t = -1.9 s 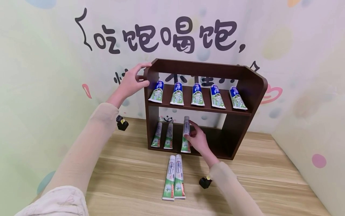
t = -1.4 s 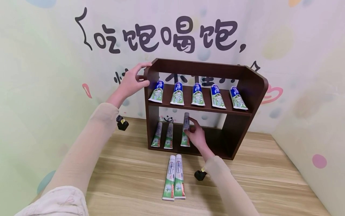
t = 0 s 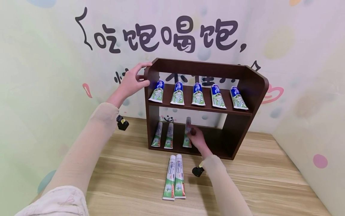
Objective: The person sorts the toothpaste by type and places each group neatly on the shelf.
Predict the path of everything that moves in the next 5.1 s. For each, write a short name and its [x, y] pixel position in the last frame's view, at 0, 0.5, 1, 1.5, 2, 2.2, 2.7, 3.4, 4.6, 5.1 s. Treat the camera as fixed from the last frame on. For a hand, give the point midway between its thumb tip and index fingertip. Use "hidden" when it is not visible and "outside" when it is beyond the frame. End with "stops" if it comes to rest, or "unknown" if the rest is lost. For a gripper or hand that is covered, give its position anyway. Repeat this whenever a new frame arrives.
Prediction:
right hand: [187, 130] [187, 133] [186, 135] [185, 136] [185, 137] [185, 137] [185, 137] [186, 134] [180, 152] [179, 161]

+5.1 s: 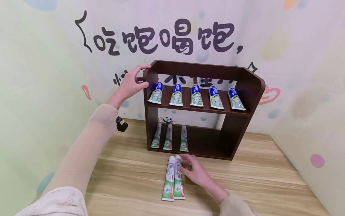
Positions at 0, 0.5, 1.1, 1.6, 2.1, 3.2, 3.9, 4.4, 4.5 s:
green and white toothpaste tube: [178, 178] [178, 178] [179, 177] [181, 177] [182, 178] [185, 178] [187, 169] [190, 162] [191, 161]
right hand: [178, 161] [176, 165] [174, 168] [177, 170] [181, 173] [182, 172] [185, 164] [188, 158] [188, 157]

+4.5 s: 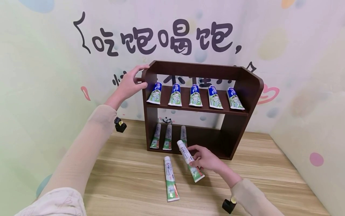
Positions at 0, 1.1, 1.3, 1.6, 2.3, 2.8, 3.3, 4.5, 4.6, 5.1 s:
green and white toothpaste tube: [190, 161] [195, 147] [196, 144] [197, 140] [200, 134] [201, 135] [201, 137] [202, 140] stops
right hand: [187, 157] [194, 144] [196, 141] [197, 137] [201, 132] [201, 132] [201, 135] [200, 139] stops

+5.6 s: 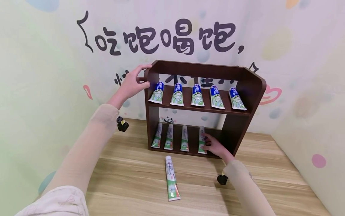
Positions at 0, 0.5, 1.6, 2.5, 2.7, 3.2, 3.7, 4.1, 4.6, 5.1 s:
right hand: [201, 140] [201, 140] [202, 140] [201, 140] [201, 138] [193, 134] [186, 138] [178, 146] [171, 155] [169, 163]

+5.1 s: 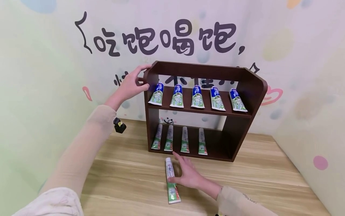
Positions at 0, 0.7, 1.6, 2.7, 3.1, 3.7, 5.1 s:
green and white toothpaste tube: [171, 181] [171, 180] [167, 180] [169, 180] [170, 179] [181, 161] [213, 138]
right hand: [170, 165] [169, 175] [168, 179] [171, 178] [173, 177] [183, 163] [214, 142]

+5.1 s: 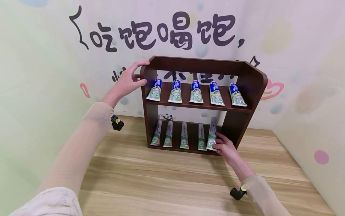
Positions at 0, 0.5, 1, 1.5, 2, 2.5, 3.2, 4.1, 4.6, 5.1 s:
green and white toothpaste tube: [212, 134] [216, 134] [217, 134] [217, 135] [219, 138] stops
right hand: [214, 139] [217, 138] [218, 138] [219, 138] [219, 142] [218, 145] [218, 147] [216, 151] stops

